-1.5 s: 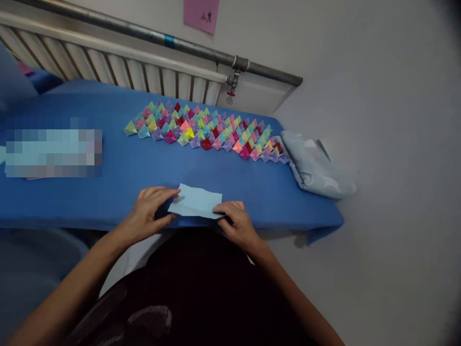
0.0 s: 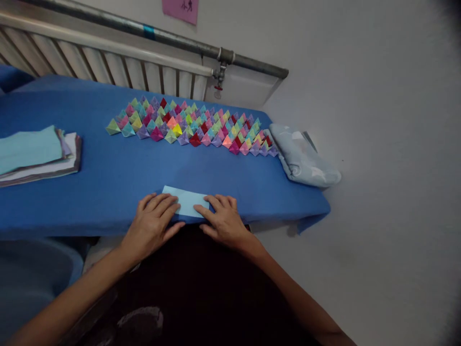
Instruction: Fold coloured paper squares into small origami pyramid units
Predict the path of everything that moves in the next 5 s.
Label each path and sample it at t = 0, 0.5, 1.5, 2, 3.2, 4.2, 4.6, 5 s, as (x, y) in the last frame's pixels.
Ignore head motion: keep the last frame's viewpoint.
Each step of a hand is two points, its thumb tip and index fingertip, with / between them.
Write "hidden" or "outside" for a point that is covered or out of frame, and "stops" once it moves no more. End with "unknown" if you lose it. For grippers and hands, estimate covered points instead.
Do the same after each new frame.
light blue origami paper: (186, 202) (179, 197) (178, 193) (178, 194) (179, 194) (176, 195) (179, 199) (194, 208)
left hand: (182, 219)/(183, 206) (178, 216)/(185, 213) (182, 205)/(180, 208) (181, 204)/(178, 208) (179, 201)/(172, 205) (161, 218)/(177, 207) (175, 217)/(175, 211) (180, 208)/(176, 215)
right hand: (202, 224)/(194, 206) (196, 216)/(191, 212) (203, 205)/(200, 206) (203, 202)/(203, 208) (204, 203)/(205, 208) (197, 214)/(196, 205) (200, 219)/(195, 220) (192, 207)/(194, 177)

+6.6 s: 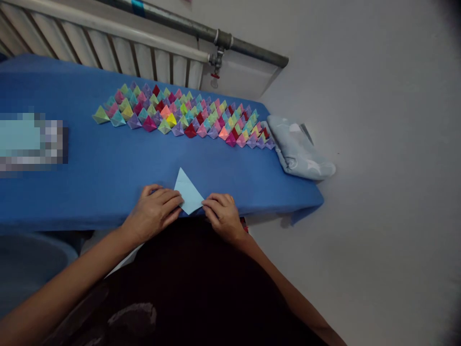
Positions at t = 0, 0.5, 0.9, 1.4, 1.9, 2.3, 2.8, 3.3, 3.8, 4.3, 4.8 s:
light blue origami paper: (188, 192) (187, 188) (186, 188) (186, 188) (186, 188) (186, 187) (186, 189) (185, 191) (180, 200) (170, 197) (175, 209)
left hand: (179, 205)/(184, 203) (180, 196)/(178, 200) (180, 193)/(176, 197) (181, 191)/(174, 195) (179, 192)/(171, 195) (182, 203)/(201, 201) (159, 207)/(175, 199) (165, 207)/(161, 214) (175, 205)/(168, 211) (156, 198)/(155, 207) (161, 205)/(158, 214)
right hand: (204, 205)/(199, 203) (204, 199)/(203, 203) (205, 198)/(205, 204) (206, 198)/(205, 204) (207, 199)/(205, 202) (208, 200)/(203, 200) (199, 206)/(197, 199) (197, 211)/(196, 203) (197, 215)/(192, 218) (193, 190)/(191, 184) (181, 199)/(184, 177)

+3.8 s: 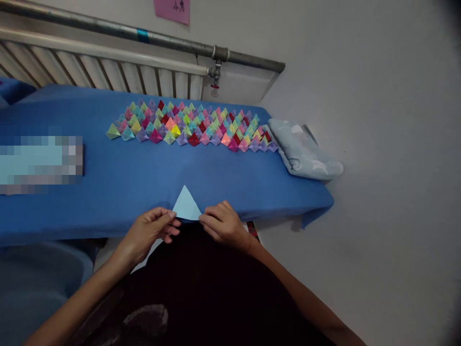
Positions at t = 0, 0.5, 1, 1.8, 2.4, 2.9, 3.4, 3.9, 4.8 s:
light blue origami paper: (186, 206) (176, 203) (182, 214) (199, 213) (190, 221) (186, 219) (188, 211) (189, 205) (187, 217)
left hand: (181, 211)/(175, 217) (163, 204)/(163, 213) (168, 211)/(166, 220) (184, 200)/(185, 208) (185, 199)/(177, 207) (185, 198)/(179, 208) (186, 199)/(174, 209) (190, 204)/(191, 201) (186, 200)/(179, 212)
right hand: (203, 220)/(198, 222) (197, 196)/(195, 189) (186, 204)/(189, 183) (190, 207)/(189, 204) (189, 214)/(179, 211) (186, 212)/(187, 194) (186, 214)/(189, 201) (188, 212)/(190, 207) (188, 206)/(195, 212)

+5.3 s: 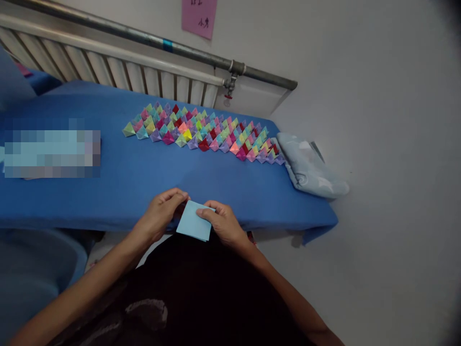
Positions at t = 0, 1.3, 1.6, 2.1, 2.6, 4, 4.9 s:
light blue origami paper: (195, 220) (189, 200) (192, 201) (191, 201) stops
left hand: (192, 193)/(187, 203) (183, 194)/(183, 188) (189, 197)/(193, 195) (182, 196)/(188, 191) (181, 194)/(191, 192) (181, 198)/(183, 199) (179, 193)/(177, 197)
right hand: (197, 209)/(201, 215) (191, 205)/(188, 195) (196, 205)/(190, 194) (198, 204)/(193, 195) (198, 204)/(192, 194) (197, 205)/(194, 194) (200, 193)/(201, 198)

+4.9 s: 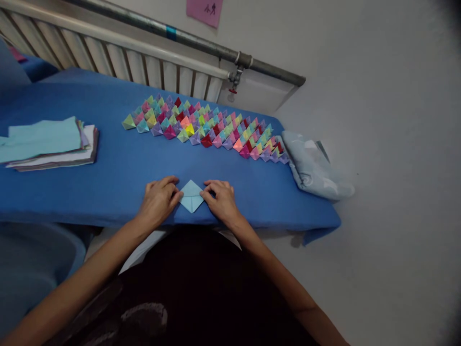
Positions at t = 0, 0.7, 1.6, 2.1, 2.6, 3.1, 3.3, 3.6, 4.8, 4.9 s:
left hand: (180, 190)/(178, 194) (181, 189)/(175, 194) (172, 199)/(186, 200) (174, 198)/(187, 200) (172, 201)/(185, 199) (178, 202)/(183, 201) (179, 200)/(181, 202) (179, 201)/(183, 200) (183, 193)/(180, 195) (184, 192)/(179, 194)
right hand: (202, 191)/(203, 196) (203, 193)/(205, 196) (213, 196)/(206, 189) (211, 197)/(197, 192) (194, 200)/(186, 200) (194, 212)/(186, 205) (194, 209)/(187, 203) (195, 211)/(186, 205) (190, 193)/(190, 197) (191, 191)/(191, 196)

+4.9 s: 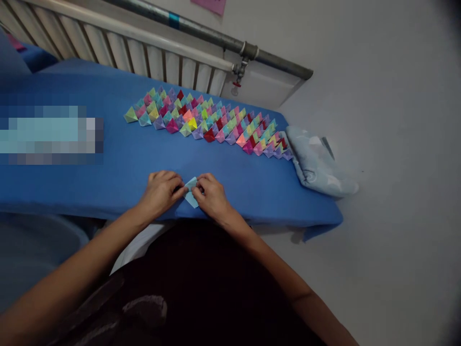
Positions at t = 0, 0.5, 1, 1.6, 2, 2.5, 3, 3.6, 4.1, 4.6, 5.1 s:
light blue origami paper: (192, 192) (192, 192) (191, 191) (190, 191) (190, 192) (193, 191) (193, 191) (195, 194) (197, 181) (209, 180) (209, 185)
left hand: (187, 187)/(182, 189) (189, 185)/(182, 189) (191, 182)/(182, 188) (184, 186)/(179, 186) (180, 186)/(182, 183) (191, 199)/(194, 192) (192, 200)/(196, 194) (192, 183)/(200, 185) (197, 183)/(184, 181) (208, 186)/(203, 187) (207, 192)/(198, 197)
right hand: (194, 186)/(194, 191) (197, 186)/(196, 188) (195, 191)/(186, 188) (188, 196)/(185, 191) (191, 194)/(187, 188) (194, 193)/(186, 190) (198, 189)/(190, 186) (221, 184)/(215, 180) (222, 183)/(217, 180) (210, 182)/(206, 182) (211, 185)/(208, 186)

